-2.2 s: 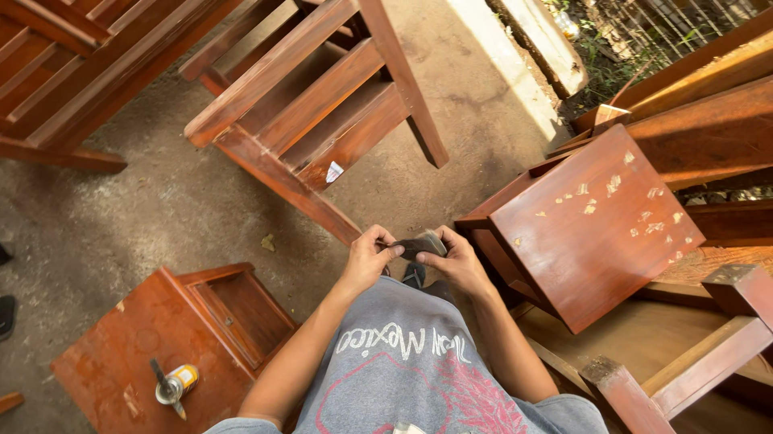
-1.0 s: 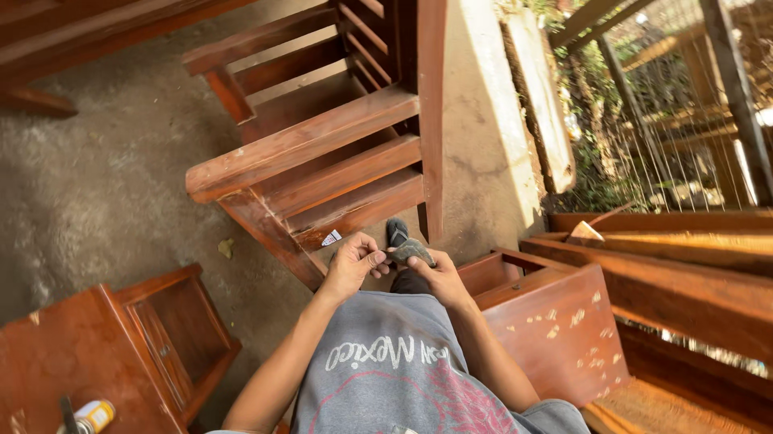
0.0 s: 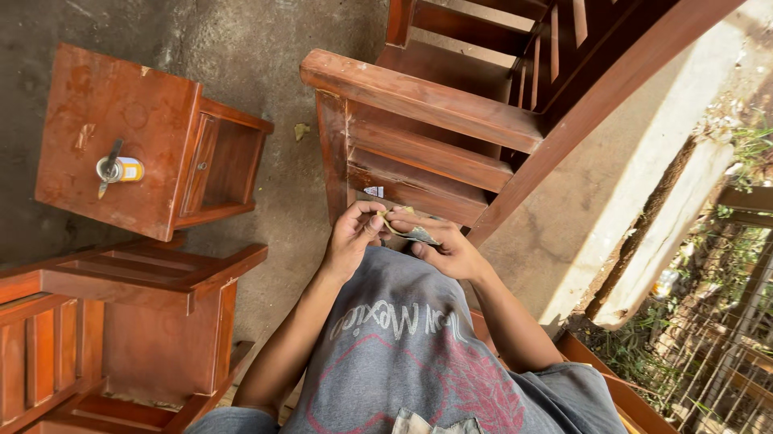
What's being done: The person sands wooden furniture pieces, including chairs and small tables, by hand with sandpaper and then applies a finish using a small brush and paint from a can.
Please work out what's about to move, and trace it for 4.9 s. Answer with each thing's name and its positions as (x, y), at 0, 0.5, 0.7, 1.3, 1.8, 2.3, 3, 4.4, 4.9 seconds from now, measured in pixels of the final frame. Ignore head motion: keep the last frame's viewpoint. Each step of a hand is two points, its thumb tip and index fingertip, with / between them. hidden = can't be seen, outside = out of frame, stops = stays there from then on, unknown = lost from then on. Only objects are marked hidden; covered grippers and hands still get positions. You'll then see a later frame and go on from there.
folded piece of sandpaper: (412, 233) (417, 192) (394, 175) (375, 162) (391, 154) (413, 121) hidden (405, 48) (402, 48)
left hand: (377, 216)/(382, 211) (391, 171)/(390, 174) (369, 159)/(370, 164) (356, 147)/(360, 152) (375, 134)/(374, 135) (424, 28)/(427, 15) outside outside outside
right hand: (416, 246)/(396, 226) (428, 194)/(408, 178) (400, 182)/(385, 170) (378, 168)/(368, 161) (390, 148)/(385, 136) (419, 124)/(411, 112) (503, 71)/(518, 47) (385, 52)/(396, 29) (381, 51)/(393, 28)

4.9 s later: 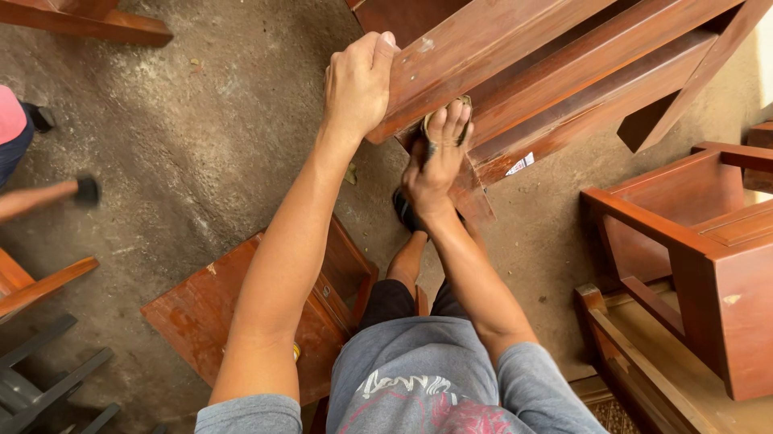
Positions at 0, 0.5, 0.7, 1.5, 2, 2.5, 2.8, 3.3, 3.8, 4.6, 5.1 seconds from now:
folded piece of sandpaper: (446, 121) (439, 127) (408, 138) (423, 138) (435, 132) (420, 151) (420, 137) (407, 138) (432, 121) (378, 155) (406, 144)
left hand: (389, 27)/(392, 54) (397, 34)/(393, 65) (399, 29)/(394, 58) (400, 36)/(391, 69) (399, 35)/(390, 71) (395, 34)/(383, 72) (390, 33)/(384, 82) (390, 33)/(384, 82) (385, 32)/(380, 80) (383, 22)/(380, 75) (383, 20)/(376, 72)
right hand: (416, 139)/(420, 119) (416, 139)/(417, 121) (415, 143)/(417, 120) (411, 153)/(414, 128) (422, 142)/(427, 120) (414, 172)/(410, 151) (409, 148)/(414, 125) (401, 139)/(408, 122) (414, 137)/(419, 115) (391, 147)/(390, 134) (402, 156)/(395, 142)

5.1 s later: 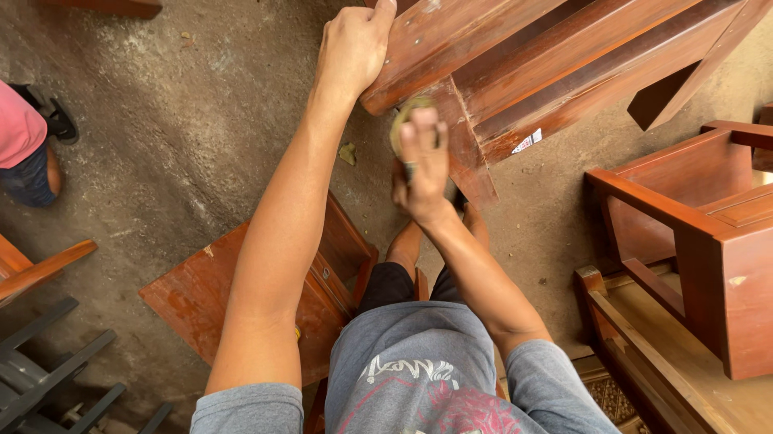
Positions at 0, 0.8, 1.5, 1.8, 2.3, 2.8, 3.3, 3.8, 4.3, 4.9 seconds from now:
folded piece of sandpaper: (411, 124) (425, 118) (394, 114) (397, 120) (420, 97) (431, 90) (452, 87) (430, 98) (451, 89) (463, 74)
left hand: outside/(380, 48) outside/(383, 50) outside/(392, 29) outside/(387, 39) outside/(394, 27) outside/(389, 32) outside/(382, 39) outside/(384, 36) outside/(384, 42) outside/(379, 41)
right hand: (406, 138)/(399, 120) (394, 131)/(400, 106) (415, 110)/(411, 89) (400, 118)/(408, 101) (418, 104)/(428, 84) (422, 116)/(428, 88) (421, 113)/(437, 89) (427, 126)/(440, 91) (414, 113)/(428, 92) (422, 101)/(436, 75)

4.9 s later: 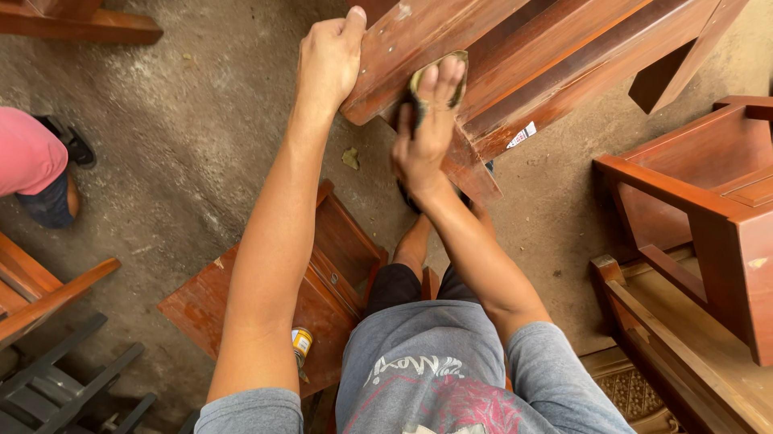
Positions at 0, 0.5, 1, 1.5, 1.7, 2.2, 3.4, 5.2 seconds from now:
folded piece of sandpaper: (436, 80) (391, 129) (385, 119) (421, 95) (398, 114) (372, 134) (373, 142) outside
left hand: (355, 8)/(350, 57) (355, 3)/(352, 54) (353, 6)/(353, 57) (351, 8)/(349, 58) (352, 8)/(349, 58) (352, 9)/(350, 57) (355, 9)/(357, 51) outside
right hand: (400, 110)/(408, 86) (401, 124)/(391, 103) (400, 124)/(397, 98) (395, 115)/(409, 95) (388, 118)/(391, 101) (381, 124)/(381, 104) (377, 141)/(378, 121) outside

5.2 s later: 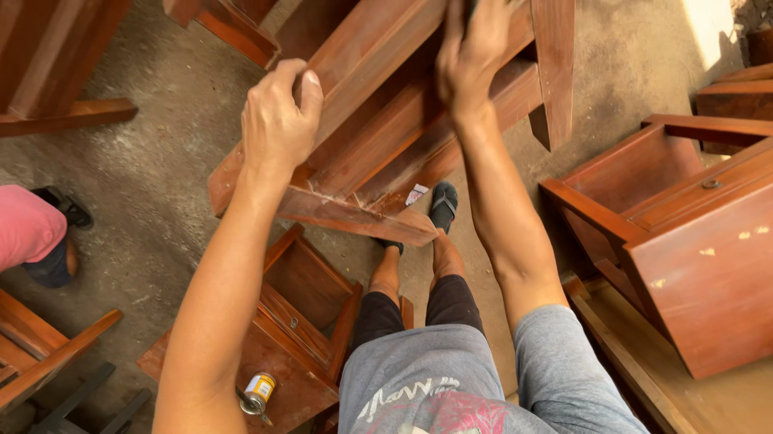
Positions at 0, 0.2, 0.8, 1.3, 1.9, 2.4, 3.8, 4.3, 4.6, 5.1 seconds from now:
folded piece of sandpaper: (466, 10) (429, 22) (421, 223) (522, 344) (432, 341) (374, 327) (266, 351) (237, 264) (239, 243) (278, 207)
left hand: (312, 74)/(304, 67) (313, 79)/(305, 73) (299, 94)/(298, 92) (271, 202)/(235, 159) (244, 257)/(205, 232) (310, 357)/(311, 323) (211, 295)/(205, 281) (216, 198)/(232, 186) (202, 197)/(224, 178) (203, 198)/(227, 181)
right hand: (443, 34)/(441, 7) (428, 39)/(413, 14) (422, 245)/(415, 224) (509, 342)/(516, 335) (427, 343)/(430, 344) (380, 335)/(376, 314) (251, 361)/(258, 323) (212, 277)/(227, 263) (209, 256)/(215, 238) (249, 218)/(256, 197)

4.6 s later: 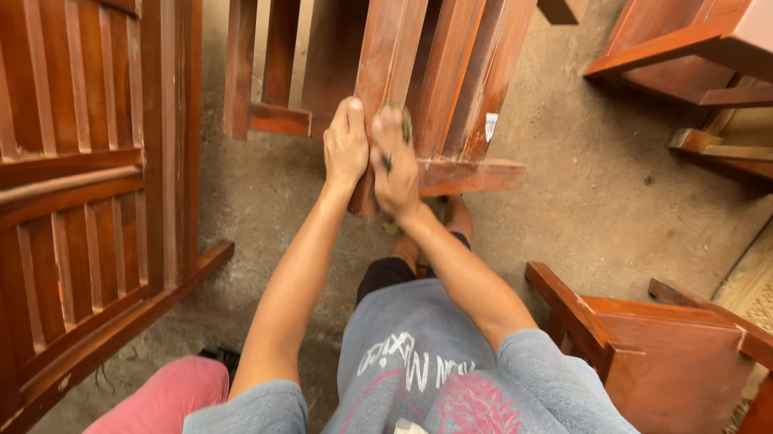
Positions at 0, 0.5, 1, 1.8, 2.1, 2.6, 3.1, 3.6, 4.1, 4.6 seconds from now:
folded piece of sandpaper: (395, 128) (417, 68) outside outside outside (531, 229) (580, 277) outside (714, 227) (686, 183)
left hand: (354, 102)/(359, 99) (354, 106)/(362, 103) (359, 99)/(358, 93) outside outside (434, 7)/outside (368, 203)/(338, 174) (533, 255)/(535, 217) (678, 232)/(668, 220) (671, 211)/(646, 216)
right hand: (375, 158)/(376, 130) (396, 99)/(397, 67) outside outside outside (521, 240)/(524, 221) (588, 284)/(578, 264) outside/(758, 237) (725, 231)/(685, 214) outside/(746, 58)

